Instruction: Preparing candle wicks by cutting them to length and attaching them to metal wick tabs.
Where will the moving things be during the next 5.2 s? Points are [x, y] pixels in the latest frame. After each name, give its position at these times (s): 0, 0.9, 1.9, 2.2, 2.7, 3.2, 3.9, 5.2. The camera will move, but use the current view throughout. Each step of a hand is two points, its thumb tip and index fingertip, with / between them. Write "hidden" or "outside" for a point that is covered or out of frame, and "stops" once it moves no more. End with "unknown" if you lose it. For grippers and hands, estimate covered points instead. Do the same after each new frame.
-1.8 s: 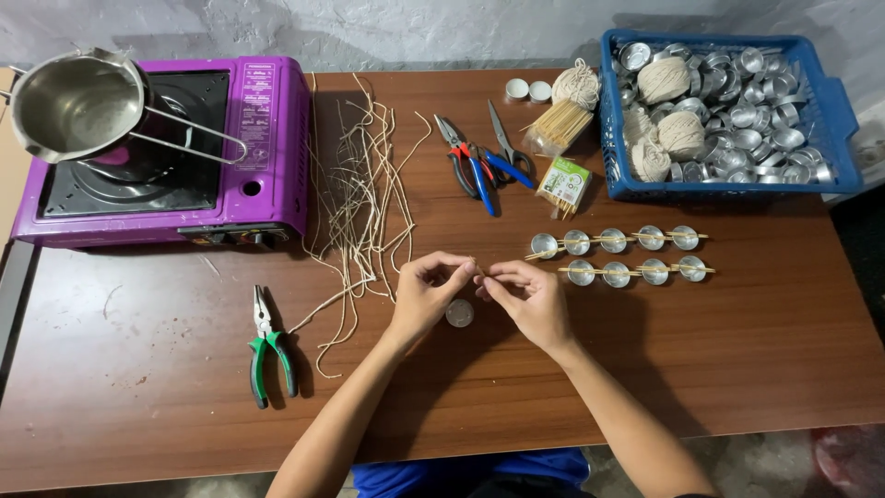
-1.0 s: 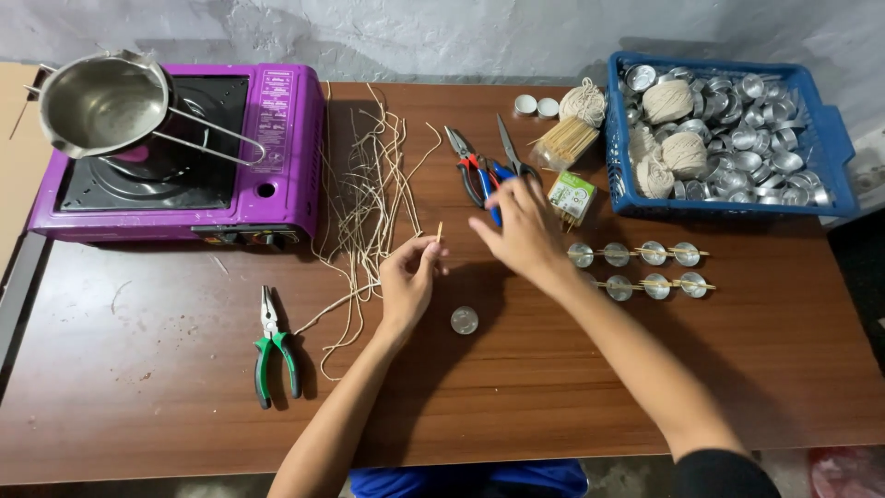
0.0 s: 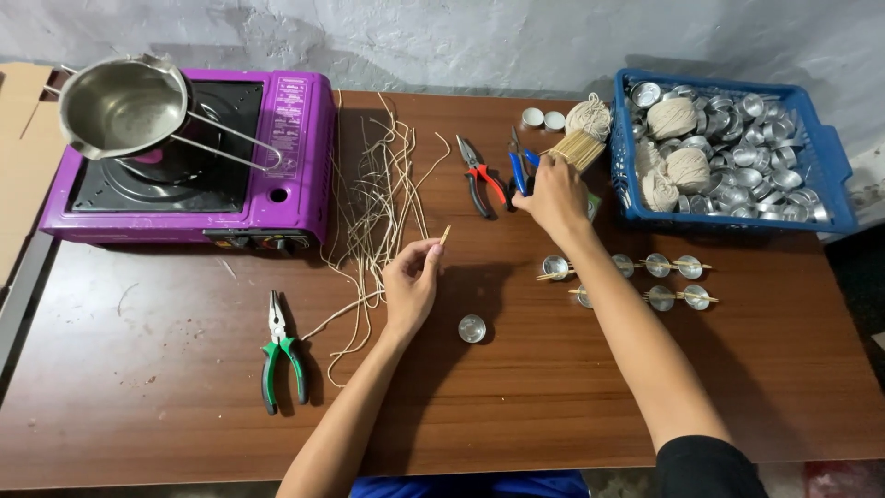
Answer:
short bamboo stick: [440, 242] [441, 241] [465, 264] [465, 266] [470, 265] stops
red and black handled pliers: [477, 172] [471, 166] [501, 296] stops
left hand: [439, 247]/[444, 240] [442, 246]/[440, 241] [470, 264]/[470, 269] [468, 267]/[465, 271] [473, 265]/[475, 265] stops
right hand: [520, 198]/[544, 170] [466, 188]/[484, 176] [507, 313]/[517, 323] [503, 309]/[513, 321] [508, 315]/[509, 315] [503, 317]/[510, 316] stops

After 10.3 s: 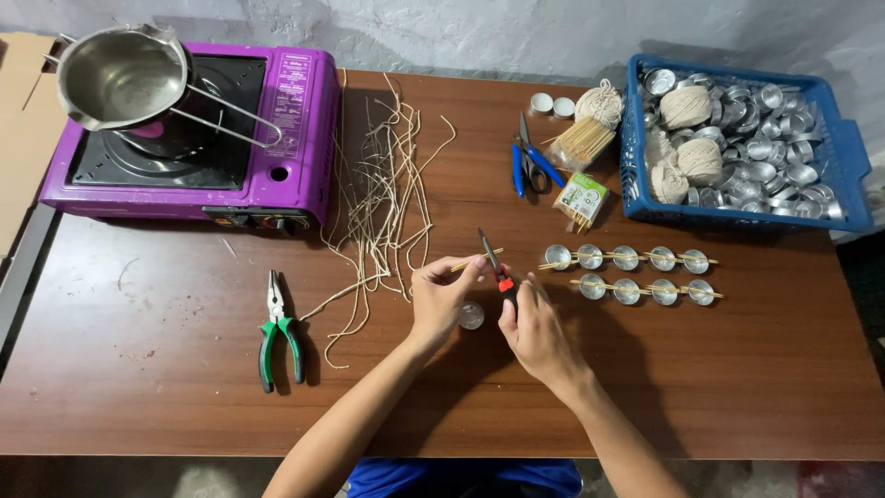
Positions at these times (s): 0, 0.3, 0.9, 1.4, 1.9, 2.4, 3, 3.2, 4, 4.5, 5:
short bamboo stick: [478, 259] [476, 257] [476, 256] [476, 257] [476, 258] [479, 258] [479, 259] [479, 259] [463, 250] [442, 234] [427, 248]
red and black handled pliers: [505, 284] [503, 283] [503, 283] [504, 284] [504, 284] [504, 284] [504, 284] [506, 284] [517, 273] [525, 201] [472, 150]
left hand: [484, 259]/[482, 254] [482, 257]/[479, 253] [484, 256]/[482, 253] [483, 260]/[481, 257] [486, 259]/[484, 256] [489, 259]/[486, 256] [488, 260]/[486, 257] [489, 260]/[487, 258] [467, 251]/[470, 252] [447, 234]/[448, 238] [434, 245]/[429, 250]
right hand: [498, 298]/[508, 287] [495, 304]/[509, 290] [500, 304]/[513, 294] [504, 303]/[516, 301] [499, 304]/[512, 299] [497, 299]/[508, 295] [501, 303]/[514, 302] [503, 304]/[515, 299] [523, 298]/[519, 296] [526, 230]/[532, 229] [469, 175]/[486, 161]

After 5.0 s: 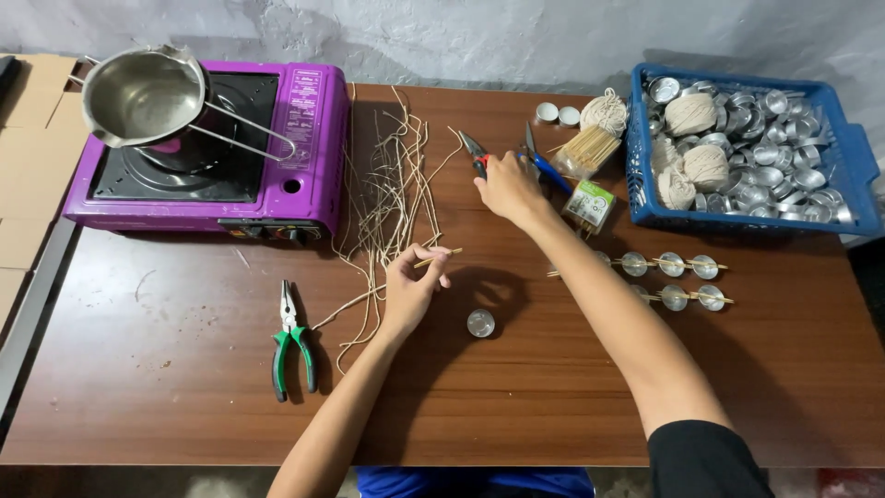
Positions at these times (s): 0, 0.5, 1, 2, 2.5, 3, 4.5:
short bamboo stick: [438, 257] [444, 257] [459, 266] [466, 268] stops
blue handled cutters: [541, 163] [541, 163] [539, 167] [532, 165] [492, 161] [502, 157] [473, 158]
black handled scissors: [532, 152] [532, 152] [532, 152] [532, 152] hidden hidden [525, 178]
left hand: [446, 255]/[441, 259] [448, 257]/[446, 251] [462, 280]/[458, 269] [439, 282]/[417, 280] [437, 283]/[418, 279] [433, 279]/[415, 280] [406, 268]/[416, 264]
right hand: [478, 185]/[494, 171] [479, 200]/[490, 181] [547, 190]/[559, 177] [521, 194]/[535, 175] [498, 194]/[507, 155] [506, 189]/[513, 146] [531, 196]/[546, 181]

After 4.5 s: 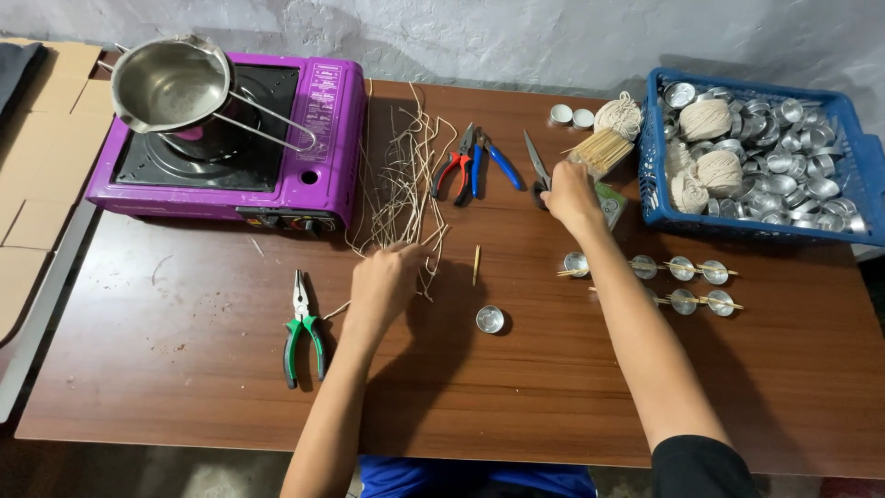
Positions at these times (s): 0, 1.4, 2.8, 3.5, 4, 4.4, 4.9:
black handled scissors: [542, 174] [570, 253] [566, 253] [559, 269] [528, 283] stops
long strand of wick string: hidden hidden [415, 249] [442, 258] [472, 258] [485, 260] [489, 265]
left hand: [418, 262]/[428, 258] [433, 270]/[411, 270] [437, 277]/[419, 269] [461, 257]/[454, 253] [499, 255]/[498, 256] [504, 261]/[508, 259] [513, 264]/[516, 259]
right hand: [544, 197]/[559, 183] [558, 292]/[561, 260] [554, 289]/[555, 261] [572, 299]/[535, 279] [518, 314]/[512, 309] [515, 320]/[516, 313] [513, 319]/[517, 318]

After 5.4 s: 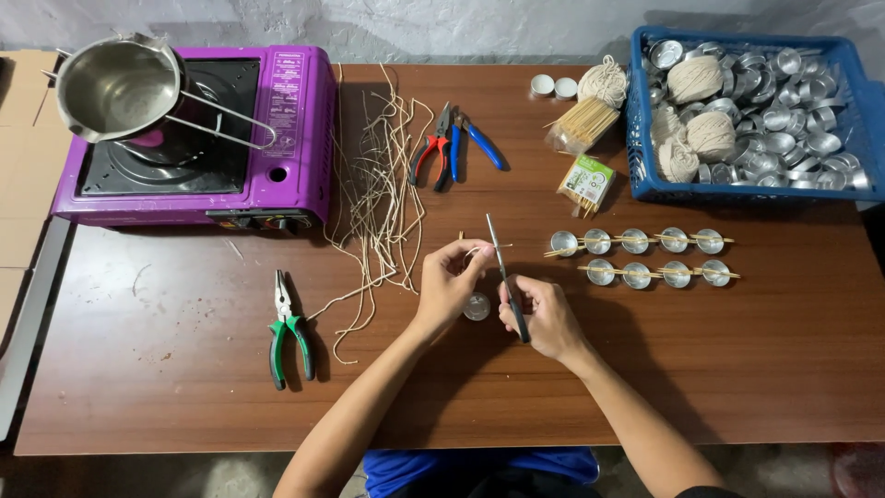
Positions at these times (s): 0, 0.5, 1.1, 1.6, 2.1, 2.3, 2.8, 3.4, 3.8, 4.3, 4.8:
short bamboo stick: [460, 249] [460, 249] [460, 249] [460, 249] [460, 249] [460, 249] [451, 245] [463, 237] [465, 240] [481, 250] [481, 249]
black handled scissors: [505, 278] [503, 277] [500, 275] [508, 266] [558, 206] [554, 154] [521, 140] stops
left hand: [494, 248]/[495, 245] [492, 248]/[495, 245] [490, 248]/[491, 245] [449, 256]/[443, 246] [426, 256]/[413, 246] [454, 257]/[436, 252] [449, 252]/[439, 252] [454, 242]/[459, 235] [461, 246]/[469, 237] [471, 253]/[473, 238] [475, 253]/[470, 236]
right hand: [493, 311]/[500, 310] [496, 305]/[503, 304] [495, 300]/[499, 300] [495, 292]/[498, 289] [543, 233]/[554, 201] [550, 188]/[558, 158] [529, 161]/[531, 159] [485, 240]/[488, 236] [484, 253]/[484, 246] [496, 246]/[492, 241] [497, 247]/[497, 244]

